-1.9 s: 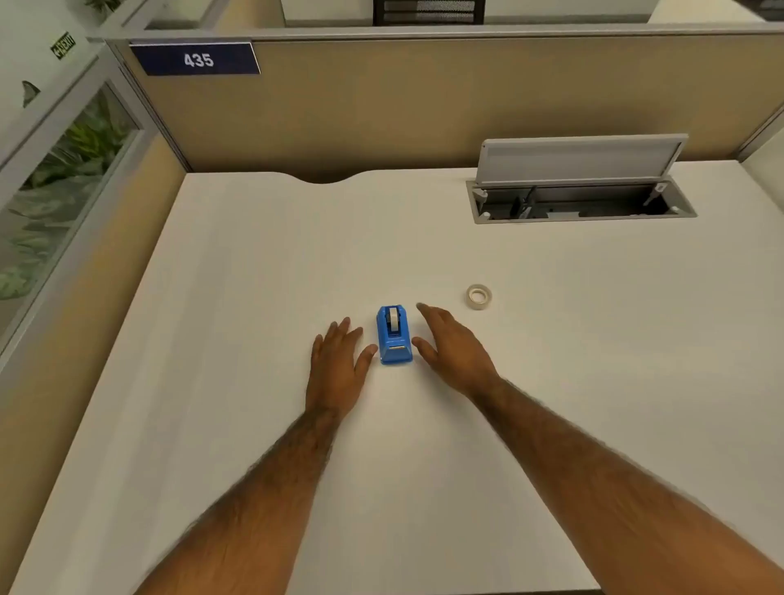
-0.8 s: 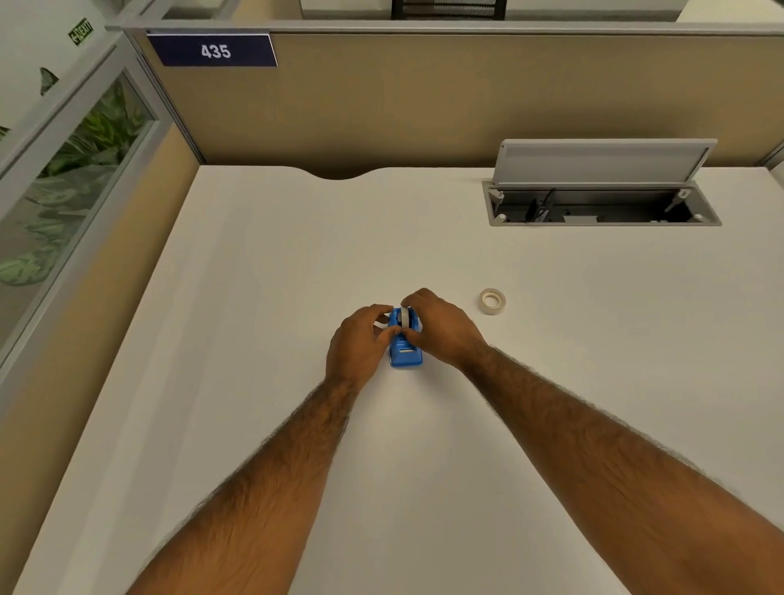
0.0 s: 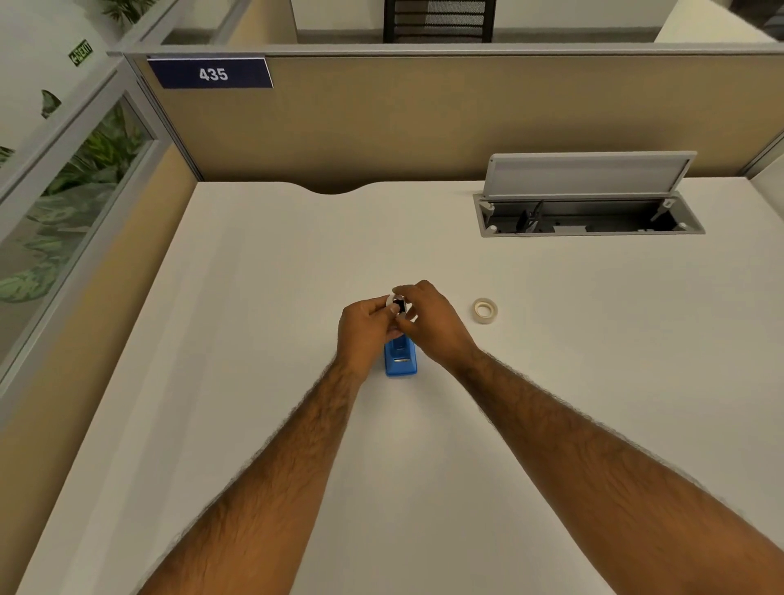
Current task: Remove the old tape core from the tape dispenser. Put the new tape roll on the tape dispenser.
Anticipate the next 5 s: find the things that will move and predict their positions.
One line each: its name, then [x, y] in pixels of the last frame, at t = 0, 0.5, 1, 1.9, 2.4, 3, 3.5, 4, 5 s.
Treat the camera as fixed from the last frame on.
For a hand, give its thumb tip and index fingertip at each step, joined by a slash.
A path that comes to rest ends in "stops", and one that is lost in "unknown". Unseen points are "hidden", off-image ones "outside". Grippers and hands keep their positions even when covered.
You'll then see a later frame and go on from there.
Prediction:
small white tape roll: [398, 304] [393, 303] [396, 298] [402, 279] stops
off-white tape roll: [484, 310] [484, 310] [484, 310] [484, 310] [484, 310] [484, 310] [477, 309] [433, 301] [408, 310]
black plastic tape spindle: [399, 304] [397, 303] [404, 300] [423, 315] [408, 309] [396, 297] [395, 306] stops
left hand: [394, 306]/[397, 300] [389, 301]/[393, 298] [393, 300]/[394, 302] [403, 283]/[397, 269] [405, 272]/[405, 282] [390, 295]/[391, 294] [389, 308]/[392, 298] [390, 306]/[393, 300] [394, 312]/[395, 305]
right hand: [396, 314]/[394, 293] [394, 306]/[392, 300] [401, 308]/[406, 301] [423, 324]/[426, 316] [408, 315]/[411, 309] [419, 289]/[424, 281] [480, 314]/[481, 302] [427, 311]/[428, 287] [406, 317]/[407, 294]

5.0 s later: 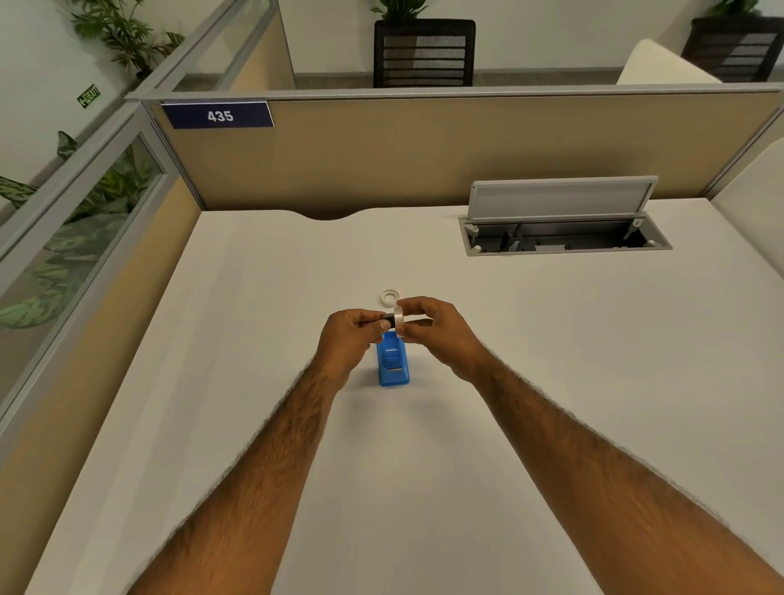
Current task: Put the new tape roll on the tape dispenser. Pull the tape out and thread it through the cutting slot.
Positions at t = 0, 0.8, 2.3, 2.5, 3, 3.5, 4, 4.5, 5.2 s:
off-white tape roll: [398, 320] [393, 328] [392, 339] stops
left hand: [385, 323]/[386, 317] [388, 335]/[388, 327] [372, 347]/[370, 339] [374, 347]/[372, 338] [377, 343]/[373, 333] [396, 355]/[381, 328] [398, 357]/[388, 330] [396, 357]/[387, 332] [393, 352]/[386, 331]
right hand: [396, 327]/[397, 306] [389, 343]/[391, 318] [393, 356]/[388, 330] [394, 358]/[389, 332] [397, 358]/[393, 324] [398, 347]/[394, 335] [397, 350]/[396, 339] [395, 336]/[394, 337] [399, 344]/[395, 336]

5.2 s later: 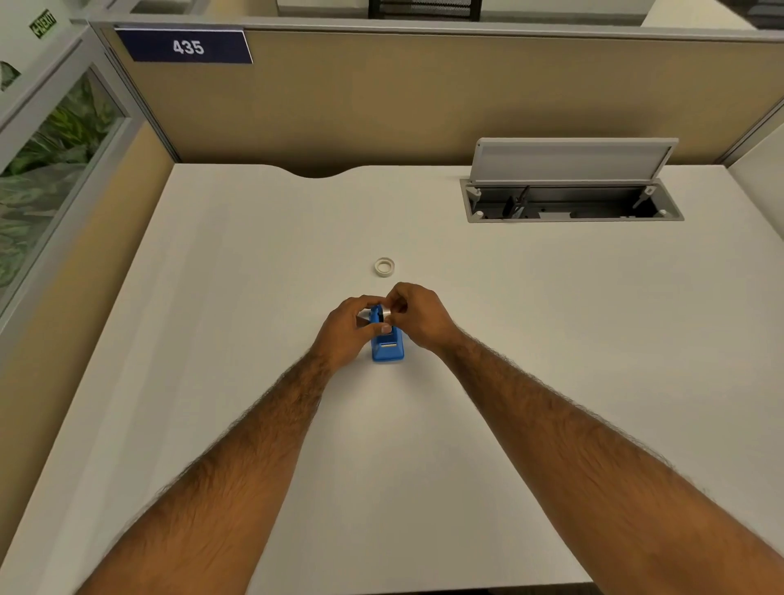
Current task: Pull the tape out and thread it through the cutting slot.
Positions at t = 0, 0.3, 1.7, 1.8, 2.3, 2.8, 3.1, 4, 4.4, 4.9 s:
right hand: [394, 318]/[390, 309] [400, 309]/[392, 310] [393, 302]/[392, 306] [395, 305]/[393, 309] [394, 297]/[392, 301] [396, 302]/[396, 307] [394, 297]/[395, 303] [391, 297]/[395, 305] [393, 305]/[394, 310] [398, 297]/[394, 306]

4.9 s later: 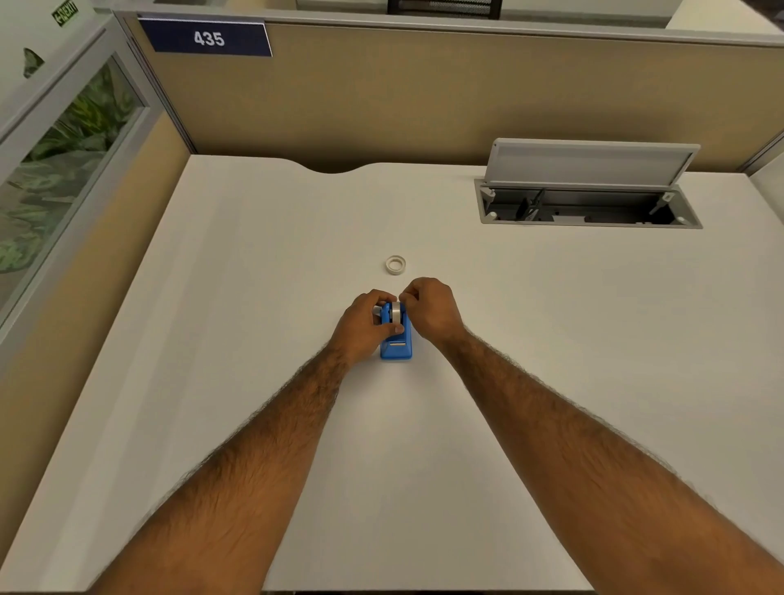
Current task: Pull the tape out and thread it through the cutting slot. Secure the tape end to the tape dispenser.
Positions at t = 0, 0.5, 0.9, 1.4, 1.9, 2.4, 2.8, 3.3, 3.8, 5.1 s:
left hand: [401, 330]/[391, 304] [402, 331]/[391, 304] [402, 333]/[393, 307] [404, 331]/[393, 305] [402, 360]/[389, 303] [401, 359]/[390, 302] [401, 356]/[388, 301] [382, 308]/[373, 307] [399, 328]/[398, 339] [392, 327]/[384, 330]
right hand: [409, 296]/[405, 304] [407, 303]/[402, 307] [405, 307]/[406, 310] [405, 305]/[400, 310] [410, 317]/[406, 317] [410, 341]/[407, 338] [414, 352]/[407, 347] [417, 338]/[413, 343] [409, 344]/[407, 340] [407, 336]/[397, 336]

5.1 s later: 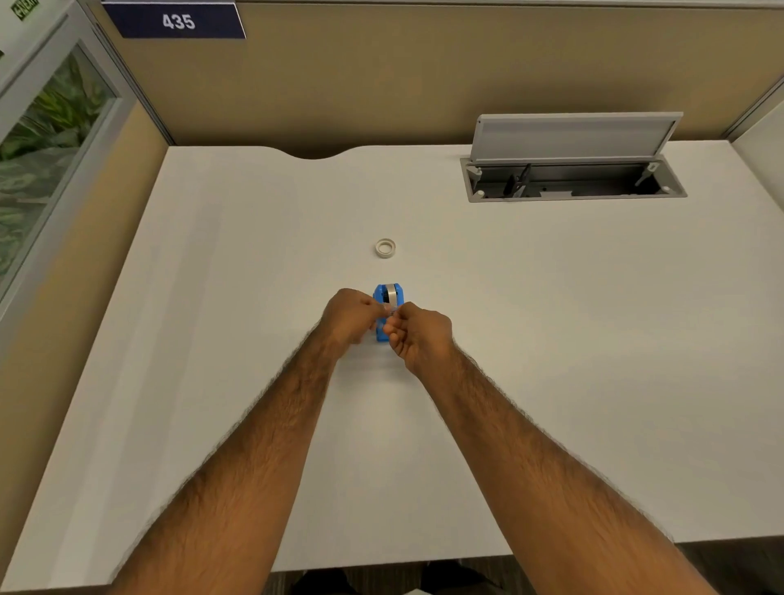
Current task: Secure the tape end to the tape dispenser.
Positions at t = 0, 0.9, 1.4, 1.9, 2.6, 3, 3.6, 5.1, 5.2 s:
left hand: [384, 308]/[377, 313] [387, 326]/[376, 282] [392, 332]/[376, 282] [394, 332]/[377, 280] [396, 332]/[378, 279] [396, 329]/[379, 279] [389, 329]/[376, 280] [399, 332]/[378, 281] [400, 332]/[377, 280]
right hand: [400, 316]/[390, 317] [399, 329]/[389, 330] [400, 334]/[391, 335] [401, 332]/[390, 335] [400, 335]/[393, 336] [404, 335]/[390, 336] [398, 326]/[387, 331] [406, 318]/[402, 315] [408, 321]/[406, 311]

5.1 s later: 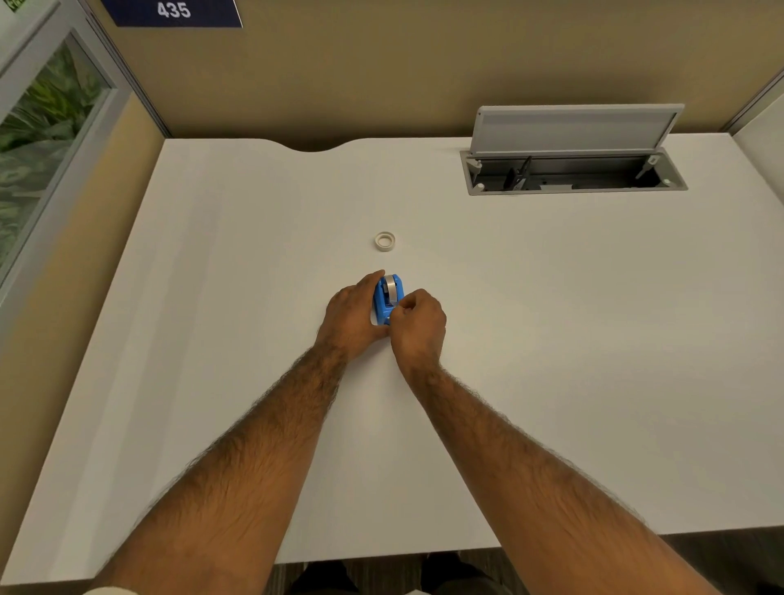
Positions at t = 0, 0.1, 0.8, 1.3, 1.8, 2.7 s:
right hand: [406, 311]/[403, 308] [409, 314]/[407, 304] [400, 324]/[399, 320] [401, 329]/[404, 322] [403, 327]/[407, 324] [420, 333]/[417, 328]

